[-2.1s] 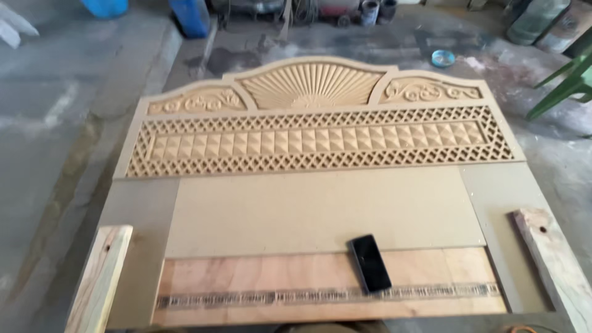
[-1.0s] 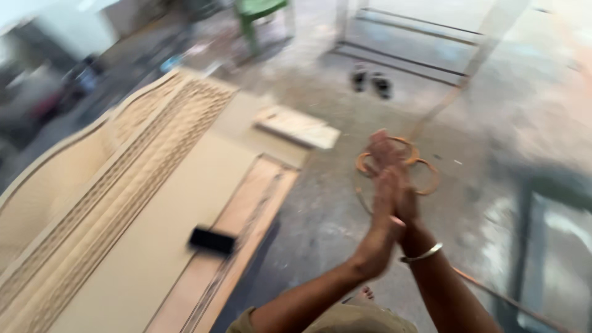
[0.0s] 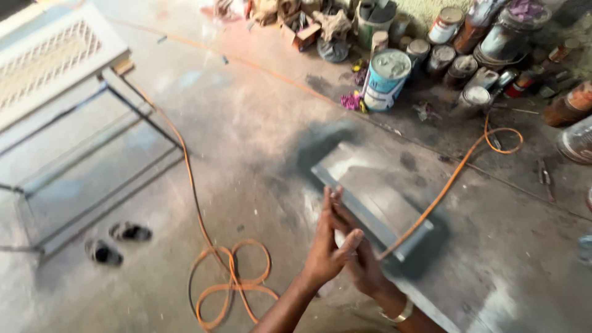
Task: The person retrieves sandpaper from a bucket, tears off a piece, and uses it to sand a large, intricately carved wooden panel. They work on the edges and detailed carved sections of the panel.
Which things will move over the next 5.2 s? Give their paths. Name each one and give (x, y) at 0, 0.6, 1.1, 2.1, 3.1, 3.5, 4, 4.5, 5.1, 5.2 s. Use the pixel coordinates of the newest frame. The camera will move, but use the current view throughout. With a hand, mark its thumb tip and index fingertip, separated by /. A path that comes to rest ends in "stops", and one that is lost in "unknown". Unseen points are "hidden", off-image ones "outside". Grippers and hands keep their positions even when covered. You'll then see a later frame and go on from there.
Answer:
left hand: (350, 232)/(323, 192) (365, 45)/(369, 37) outside outside (374, 13)/(368, 17) (378, 8)/(368, 9) (373, 18)/(370, 20) (376, 10)/(373, 12) (381, 6)/(381, 6) (382, 3)/(384, 1)
right hand: (344, 253)/(337, 213) (364, 31)/(348, 33) outside outside (381, 17)/(386, 17) (374, 7)/(381, 6) (376, 13)/(382, 19) (386, 21)/(389, 21) (378, 11)/(382, 21) (378, 12)/(383, 21)

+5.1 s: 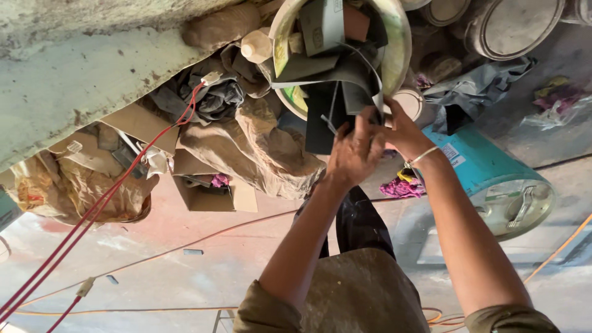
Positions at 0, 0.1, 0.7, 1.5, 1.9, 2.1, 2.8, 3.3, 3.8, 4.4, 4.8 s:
brown sandpaper roll with green backing: (356, 23) (356, 23) (356, 23) (356, 23) (356, 23) (356, 23) (356, 23) (356, 23) (344, 46) (329, 60) (309, 107)
bunch of grey sandpaper sheets: (335, 93) (336, 92) (352, 94) (352, 95) (354, 89) (358, 86) (445, 133) (467, 148) (465, 151) (438, 129) (357, 94)
left hand: (378, 133)/(363, 106) (380, 135)/(366, 102) (343, 125)/(341, 102) (372, 132)/(343, 99) (369, 130)/(345, 98) (357, 128)/(350, 100) (324, 74)/(333, 49) (349, 120)/(343, 105) (334, 63)/(309, 45) (308, 90)/(301, 86) (289, 123)/(284, 119)
right hand: (370, 131)/(377, 96) (369, 130)/(378, 93) (380, 126)/(393, 109) (369, 111)/(410, 82) (366, 103)/(400, 73) (373, 99)/(398, 77) (461, 168)/(486, 157) (494, 198)/(515, 190) (487, 200)/(522, 187) (451, 178)/(461, 175) (379, 115)/(414, 87)

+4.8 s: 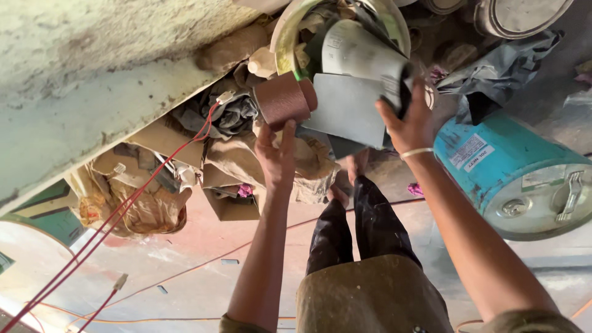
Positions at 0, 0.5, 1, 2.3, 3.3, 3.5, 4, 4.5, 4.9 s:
brown sandpaper roll with green backing: (285, 100) (291, 142) (295, 149) (344, 240) outside outside outside outside outside
bunch of grey sandpaper sheets: (356, 88) (361, 83) (375, 78) (358, 76) (358, 76) (358, 76) hidden hidden hidden
rolled grey sandpaper sheet: hidden hidden hidden (445, 118) outside outside outside outside outside
left hand: (290, 123)/(286, 120) (302, 153)/(299, 150) (306, 158)/(303, 153) (334, 201)/(332, 193) outside outside outside outside outside
right hand: (381, 106)/(414, 74) (393, 111)/(428, 89) (375, 117)/(380, 109) (431, 145)/(439, 148) outside outside outside outside outside

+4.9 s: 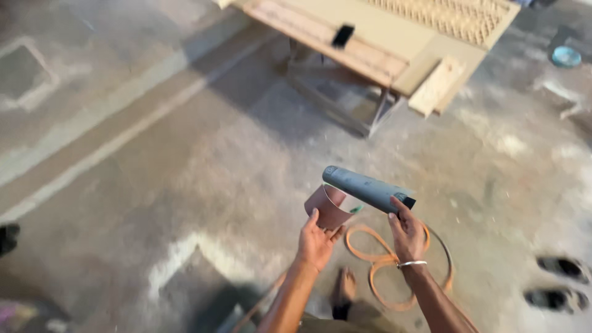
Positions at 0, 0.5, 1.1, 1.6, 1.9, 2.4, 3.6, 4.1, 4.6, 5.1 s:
black smartphone: (343, 36) (343, 36) (343, 36) (343, 36) (344, 36) outside hidden hidden hidden hidden
brown sandpaper roll with green backing: (328, 206) (331, 84) (323, 26) (315, 1) outside outside outside outside outside outside
rolled grey sandpaper sheet: (368, 190) (363, 51) (391, 4) outside stops
left hand: (313, 207)/(328, 203) (317, 83)/(328, 90) (312, 19)/(319, 30) outside/(312, 5) outside outside outside outside outside outside
right hand: (389, 214)/(392, 197) (382, 81)/(387, 71) (410, 33)/(413, 35) (350, 42)/(361, 43) (334, 37)/(349, 36) outside outside outside outside outside

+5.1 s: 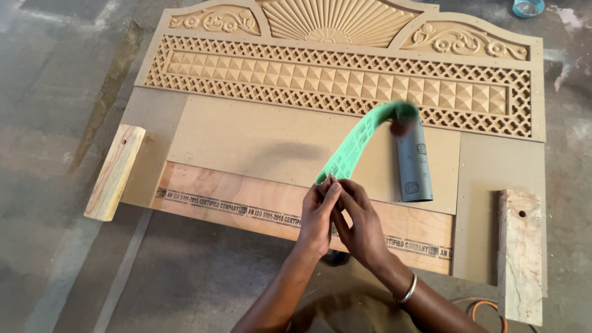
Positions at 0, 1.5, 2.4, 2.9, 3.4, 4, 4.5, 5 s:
brown sandpaper roll with green backing: (363, 137) (337, 167) (346, 192) (352, 198) (357, 207) (348, 216) (347, 225) (351, 219)
left hand: (334, 186)/(338, 181) (323, 193)/(332, 187) (336, 196)/(336, 196) (338, 198)/(333, 198) (338, 193)/(337, 190) (323, 183)/(331, 196) (332, 185)/(329, 197) (340, 189)/(340, 177)
right hand: (333, 209)/(335, 182) (338, 201)/(331, 196) (343, 192)/(341, 184) (348, 186)/(348, 186) (359, 176)/(358, 179) (356, 184)/(357, 187) (356, 177)/(355, 185) (363, 180)/(357, 182)

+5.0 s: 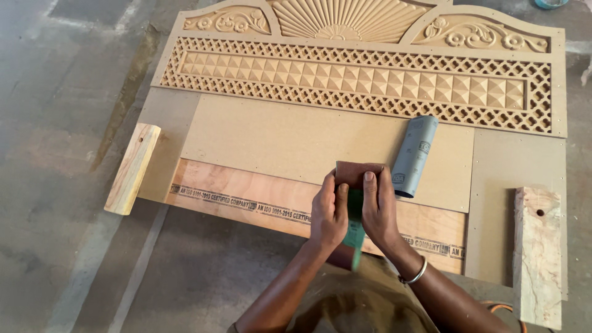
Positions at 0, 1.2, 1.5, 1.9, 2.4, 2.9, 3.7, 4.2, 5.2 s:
brown sandpaper roll with green backing: (355, 213) (351, 218) (342, 226) (297, 253) (308, 285) outside outside hidden hidden
left hand: (344, 182)/(345, 171) (348, 185)/(340, 199) (353, 198)/(338, 210) (356, 246)/(352, 243) outside outside outside unknown
right hand: (367, 173)/(362, 176) (374, 185)/(365, 183) (370, 201)/(371, 180) (360, 258)/(367, 241) outside outside outside unknown

